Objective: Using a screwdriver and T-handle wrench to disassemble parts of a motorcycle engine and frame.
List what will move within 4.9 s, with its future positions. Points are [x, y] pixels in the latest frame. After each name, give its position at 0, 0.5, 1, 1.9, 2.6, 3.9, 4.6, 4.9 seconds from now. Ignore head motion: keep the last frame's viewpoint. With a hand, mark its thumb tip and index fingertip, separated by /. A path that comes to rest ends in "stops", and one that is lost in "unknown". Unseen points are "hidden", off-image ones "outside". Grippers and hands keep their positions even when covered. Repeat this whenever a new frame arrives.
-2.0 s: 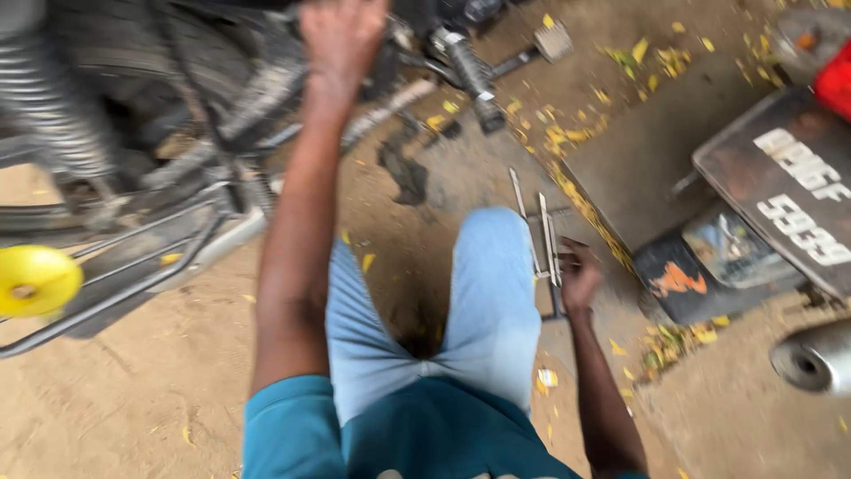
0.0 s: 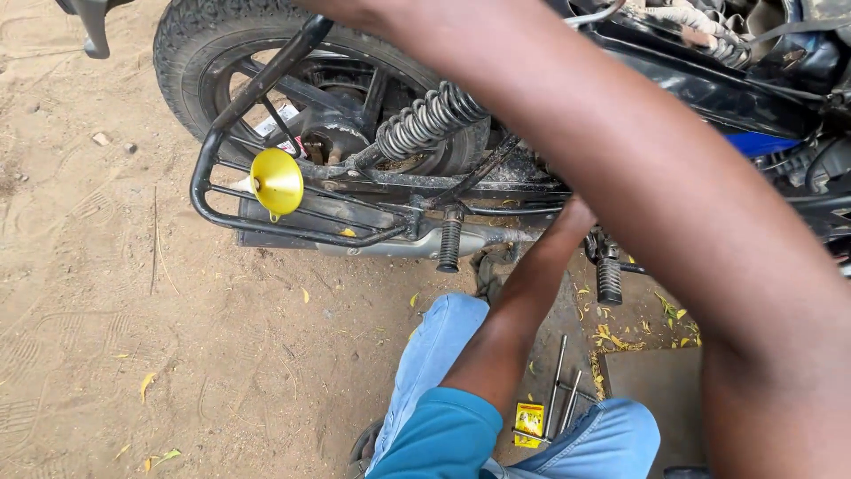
long yellow screwdriver with green handle: hidden hidden outside [593, 284] [596, 273] [605, 263] [607, 267] [613, 273]
left hand: [613, 191]/[612, 192] [627, 192]/[641, 182] [615, 187]/[633, 180] [601, 179]/[608, 173] [610, 168]/[603, 169] [600, 173]/[606, 168] [617, 177]/[621, 180] [619, 178]/[621, 181]

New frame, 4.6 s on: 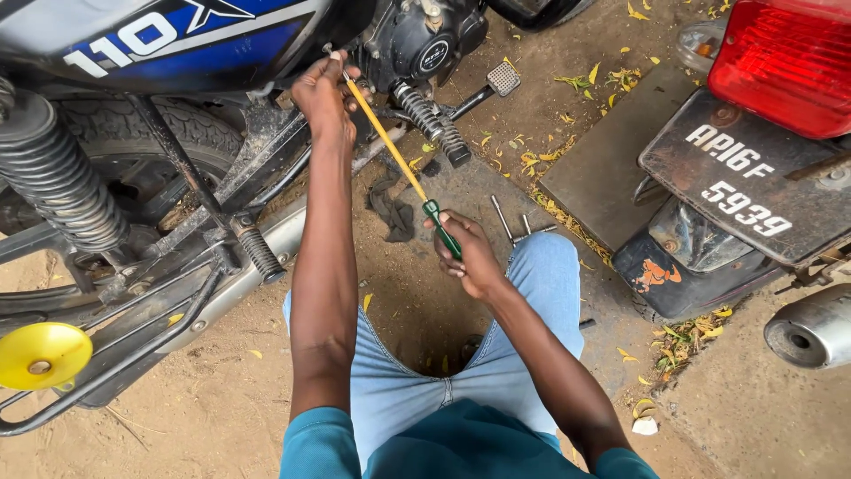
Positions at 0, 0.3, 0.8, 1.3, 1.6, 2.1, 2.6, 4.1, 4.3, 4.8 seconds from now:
long yellow screwdriver with green handle: [395, 154] [401, 157] [397, 148] [403, 148] [404, 141] [398, 139] [398, 160] [385, 169] [390, 149] [399, 137]
left hand: [337, 54]/[347, 51] [337, 54]/[346, 54] [339, 51]/[350, 53] [342, 56]/[356, 51] [340, 52]/[352, 49] [345, 46]/[355, 45] [341, 57]/[345, 53] [325, 54]/[332, 60] [312, 41]/[319, 46] [329, 25]/[336, 24]
right hand: [443, 219]/[429, 224] [442, 212]/[445, 212] [440, 215]/[437, 207] [437, 197]/[447, 192] [451, 198]/[452, 193] [442, 204]/[454, 190] [438, 217]/[447, 198] [422, 223]/[432, 197] [425, 199]/[430, 173] [439, 187]/[443, 165]

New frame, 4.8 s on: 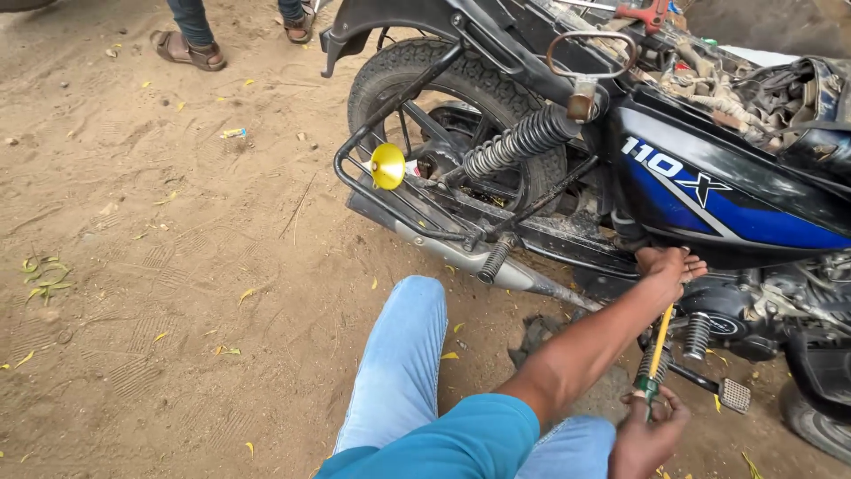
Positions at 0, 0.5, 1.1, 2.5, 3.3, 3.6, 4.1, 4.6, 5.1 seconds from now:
right hand: [641, 392]/[661, 387] [637, 388]/[658, 380] [643, 391]/[659, 375] [659, 398]/[664, 385] [642, 390]/[673, 374] [649, 391]/[664, 373] [643, 392]/[669, 375] [644, 384]/[669, 368] [654, 390]/[664, 370]

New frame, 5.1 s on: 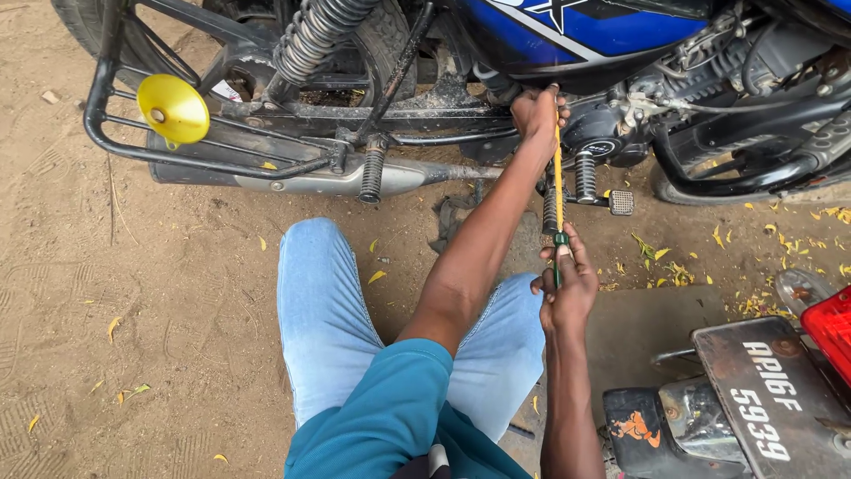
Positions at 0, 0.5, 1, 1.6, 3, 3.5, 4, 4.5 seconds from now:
long yellow screwdriver with green handle: [558, 190] [556, 172] [560, 162] [556, 166] [550, 156] [551, 158] [548, 169] [556, 161]
left hand: [557, 84]/[552, 95] [541, 87]/[537, 93] [435, 21]/[392, 1] [422, 16]/[404, 15] [544, 77]/[552, 84] [545, 76]/[553, 83] [542, 76]/[547, 87] [551, 81]/[550, 89]
right hand: [564, 249]/[568, 224] [560, 241]/[563, 216] [562, 237]/[573, 211] [566, 230]/[551, 216] [549, 226]/[566, 203] [550, 226]/[556, 209] [542, 224]/[532, 236] [558, 228]/[549, 237]

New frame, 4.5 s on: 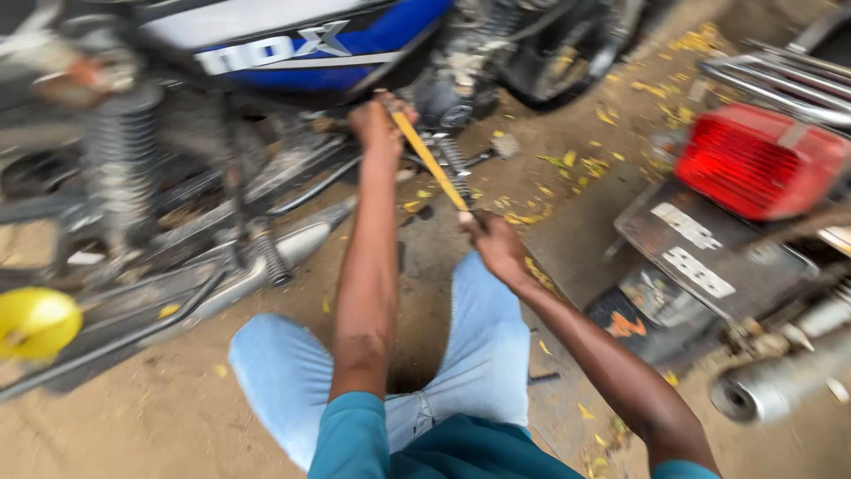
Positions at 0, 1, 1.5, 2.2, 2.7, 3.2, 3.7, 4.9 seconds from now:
long yellow screwdriver with green handle: [428, 162] [438, 154] [440, 155] [439, 146] [444, 155] [443, 149] [440, 146] [453, 175]
left hand: [384, 91]/[388, 98] [390, 82]/[380, 74] [392, 85]/[384, 77] [382, 80]/[375, 72] [390, 83]/[378, 77] [395, 84]/[371, 79] [394, 81]/[367, 72] [383, 82]/[359, 78]
right hand: [465, 219]/[463, 229] [472, 199]/[482, 226] [479, 199]/[486, 222] [477, 201]/[492, 198] [476, 205]/[486, 196] [478, 206]/[484, 196] [473, 202]/[464, 205] [489, 224]/[480, 223]

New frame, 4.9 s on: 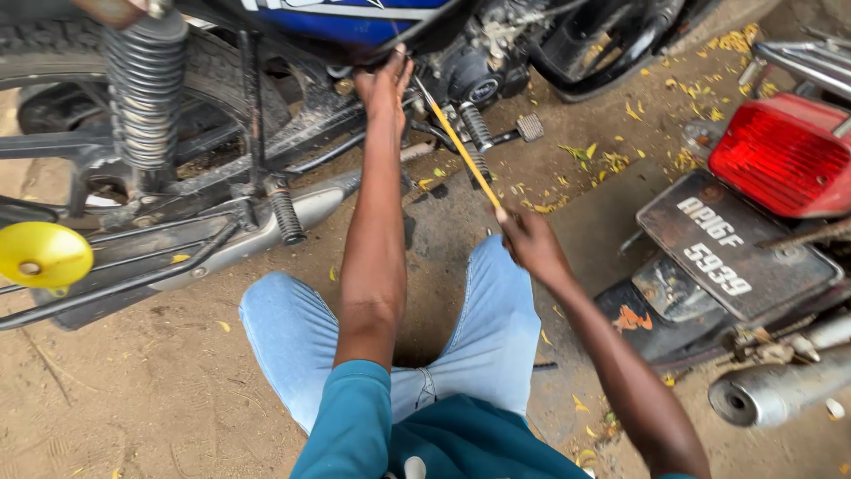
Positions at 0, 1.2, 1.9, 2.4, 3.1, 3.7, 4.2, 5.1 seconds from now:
long yellow screwdriver with green handle: [465, 157] outside [533, 68] [601, 100] outside outside outside outside
left hand: [401, 52]/[376, 46] outside outside/[125, 38] outside/[124, 23] outside/[107, 41] outside/[114, 22] [148, 5]/[148, 55] [144, 99]/[163, 80]
right hand: [498, 212]/[488, 211] [505, 72]/[480, 66] [765, 337]/[659, 304] outside/[757, 342] outside outside outside outside

